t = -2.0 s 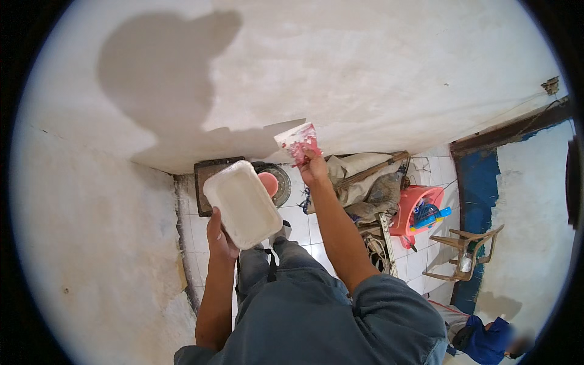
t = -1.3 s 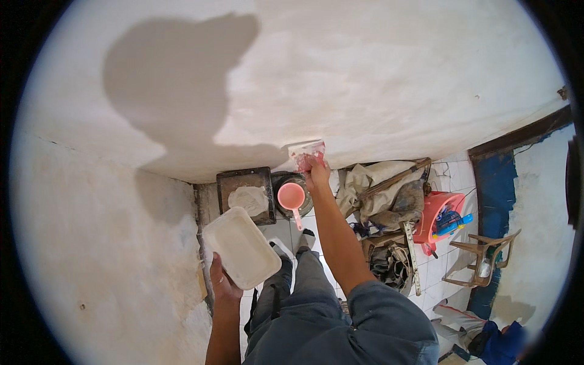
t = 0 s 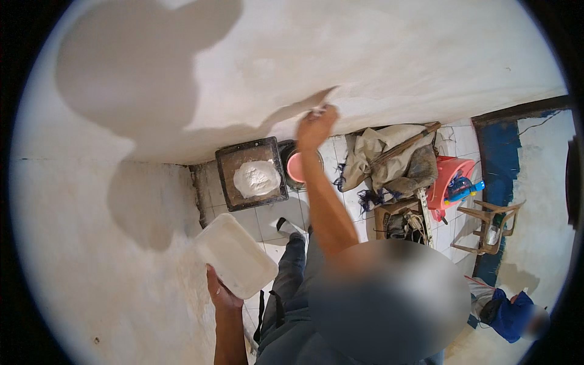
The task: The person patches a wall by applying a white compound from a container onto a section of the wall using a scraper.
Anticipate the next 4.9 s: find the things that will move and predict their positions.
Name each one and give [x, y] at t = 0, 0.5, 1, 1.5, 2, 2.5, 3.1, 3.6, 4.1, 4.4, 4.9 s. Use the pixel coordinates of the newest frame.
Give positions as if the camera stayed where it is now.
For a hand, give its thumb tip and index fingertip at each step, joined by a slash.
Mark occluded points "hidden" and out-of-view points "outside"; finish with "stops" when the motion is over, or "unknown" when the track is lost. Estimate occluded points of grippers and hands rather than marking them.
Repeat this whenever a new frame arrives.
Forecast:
white rectangular plastic container: [235, 255] [231, 262] [234, 259] [233, 260] [232, 261] [225, 268] [229, 261] [223, 264] [218, 269] stops
red plastic scraper: [321, 105] [297, 138] [270, 108] [256, 127] [258, 144] [272, 108] [263, 91] [367, 106] [224, 136] [271, 92] [325, 100]
right hand: [315, 113]/[324, 105] [297, 141]/[303, 131] [267, 107]/[272, 102] [259, 132]/[267, 124] [260, 147]/[265, 135] [261, 119]/[272, 110] [263, 86]/[274, 86] [359, 114]/[365, 109] [225, 150]/[224, 140] [258, 98]/[273, 92] [323, 108]/[324, 106]

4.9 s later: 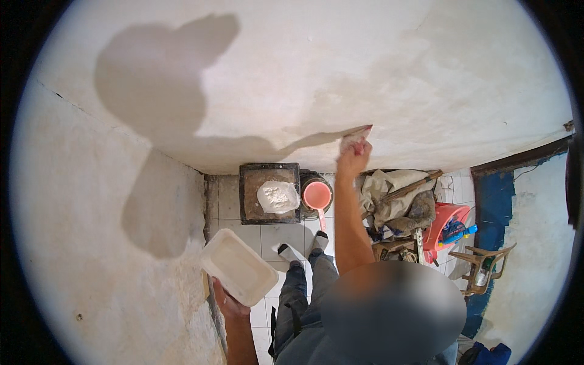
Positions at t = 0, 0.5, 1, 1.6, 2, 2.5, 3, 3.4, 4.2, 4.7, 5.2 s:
white rectangular plastic container: [239, 266] [239, 263] [253, 255] [249, 262] [256, 259] [252, 256] [256, 258] [263, 257] [266, 259] [263, 259] [258, 258]
red plastic scraper: [357, 138] [332, 158] [309, 157] [287, 134] [387, 152] [317, 153] [353, 159] [320, 141] [399, 143] [383, 150] [306, 152]
left hand: [214, 278]/[221, 260] [212, 275]/[220, 256] [226, 261]/[236, 245] [223, 268]/[233, 252] [228, 266]/[239, 251] [225, 263]/[233, 248] [231, 265]/[240, 250] [237, 262]/[247, 247] [240, 263]/[249, 250] [236, 264]/[245, 249] [231, 264]/[241, 250]
right hand: [354, 145]/[355, 143] [329, 165]/[335, 159] [318, 169]/[319, 158] [278, 150]/[292, 135] [382, 160]/[387, 155] [314, 165]/[321, 152] [352, 167]/[352, 163] [330, 158]/[330, 152] [396, 150]/[396, 147] [382, 160]/[383, 155] [300, 163]/[304, 154]

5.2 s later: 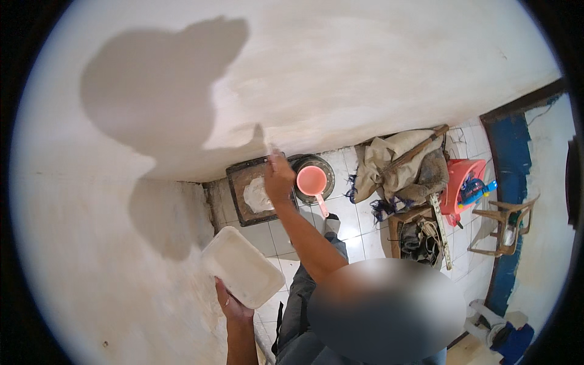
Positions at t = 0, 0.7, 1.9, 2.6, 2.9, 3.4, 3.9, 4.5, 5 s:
white rectangular plastic container: [243, 267] [226, 279] [230, 277] [234, 274] [233, 262] [264, 234] [279, 209] [258, 232] [260, 232]
red plastic scraper: [271, 146] [350, 134] [255, 127] [239, 108] [245, 175] [298, 232] [240, 226] [283, 215] [260, 227]
left hand: [215, 278]/[226, 261] [200, 293]/[209, 274] [205, 292]/[212, 272] [207, 289]/[216, 268] [206, 278]/[218, 258] [231, 245]/[248, 223] [249, 230]/[262, 219] [230, 239]/[243, 222] [230, 234]/[245, 220]
right hand: [268, 160]/[269, 149] [346, 142]/[347, 139] [243, 149]/[245, 124] [238, 124]/[241, 111] [255, 181]/[250, 176] [308, 220]/[321, 207] [258, 248]/[257, 231] [292, 207]/[295, 194] [268, 222]/[268, 204]

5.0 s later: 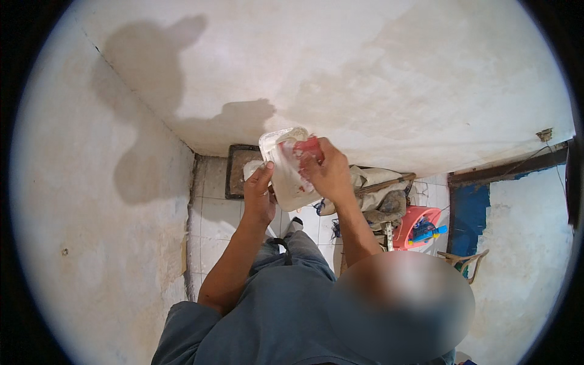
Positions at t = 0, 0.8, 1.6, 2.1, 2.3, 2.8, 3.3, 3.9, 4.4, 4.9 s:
white rectangular plastic container: [288, 171] [286, 164] [281, 172] [270, 173] [273, 171] [270, 166] [267, 163] [264, 162] stops
red plastic scraper: [299, 161] [321, 157] [333, 158] [340, 149] [336, 136] [336, 142] [368, 104] [380, 112] [313, 122] [339, 109]
left hand: [270, 164]/[278, 162] [263, 159]/[273, 156] [258, 164]/[270, 162] [250, 170]/[261, 167] [253, 168]/[263, 165] [251, 165]/[259, 159] [248, 160]/[257, 155] unknown
right hand: [308, 157]/[309, 149] [331, 151]/[330, 149] [345, 159]/[342, 154] [342, 152]/[343, 151] [336, 136]/[339, 134] [339, 143]/[341, 140] [374, 111]/[372, 106] [383, 117]/[382, 116] [316, 132]/[319, 128] [335, 116]/[337, 114]

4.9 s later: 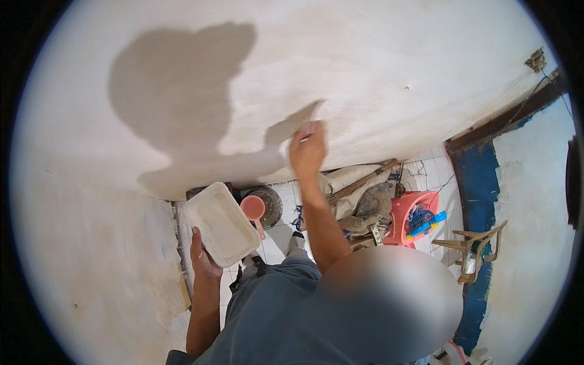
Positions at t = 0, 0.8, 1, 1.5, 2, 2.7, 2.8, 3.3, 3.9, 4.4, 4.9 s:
white rectangular plastic container: [222, 224] [211, 223] [212, 220] [205, 223] [200, 221] [200, 222] [195, 224] [185, 223] [175, 231] [179, 227] [233, 199]
red plastic scraper: [311, 121] [320, 136] [284, 106] [330, 139] [321, 139] [353, 123] [323, 104] [273, 96] [282, 103] [267, 89] [281, 148]
left hand: [194, 229]/[207, 216] [183, 228]/[197, 215] [182, 225]/[196, 213] [175, 225]/[190, 213] [173, 226]/[187, 212] [168, 227]/[185, 214] [165, 227]/[181, 215] [152, 230]/[170, 216] [144, 236]/[161, 223] [146, 231]/[165, 218] [197, 194]/[218, 187]
right hand: [308, 133]/[311, 130] [305, 139]/[310, 135] [273, 117]/[286, 112] [337, 138]/[340, 136] [320, 150]/[324, 144] [352, 120]/[354, 122] [315, 116]/[323, 112] [264, 116]/[277, 101] [276, 111]/[285, 108] [260, 105]/[273, 97] [305, 146]/[312, 125]

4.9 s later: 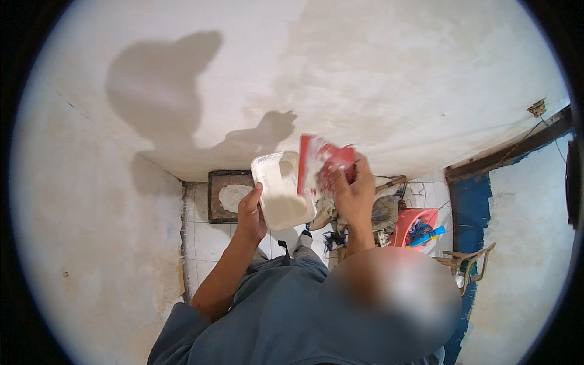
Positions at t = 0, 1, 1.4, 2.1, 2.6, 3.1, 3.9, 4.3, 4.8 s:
white rectangular plastic container: [282, 191] [305, 191] [300, 191] [283, 181] [274, 185] [279, 181] [281, 178] [278, 177] [276, 175]
red plastic scraper: [324, 166] [313, 179] [330, 176] [363, 149] [391, 121] [370, 145] [381, 105] [402, 126] [359, 105]
left hand: [258, 184]/[271, 181] [286, 181]/[294, 182] [281, 181]/[293, 180] [259, 175]/[274, 173] [251, 180]/[265, 178] [256, 175]/[269, 172] [259, 173]/[271, 170] [257, 172]/[270, 168] [256, 169]/[268, 165]
right hand: [338, 167]/[344, 155] [323, 175]/[323, 165] [342, 172]/[345, 164] [368, 157]/[371, 155] [395, 126]/[405, 127] [375, 144]/[381, 144] [375, 115]/[383, 105] [399, 132]/[405, 128] [361, 118]/[365, 113]

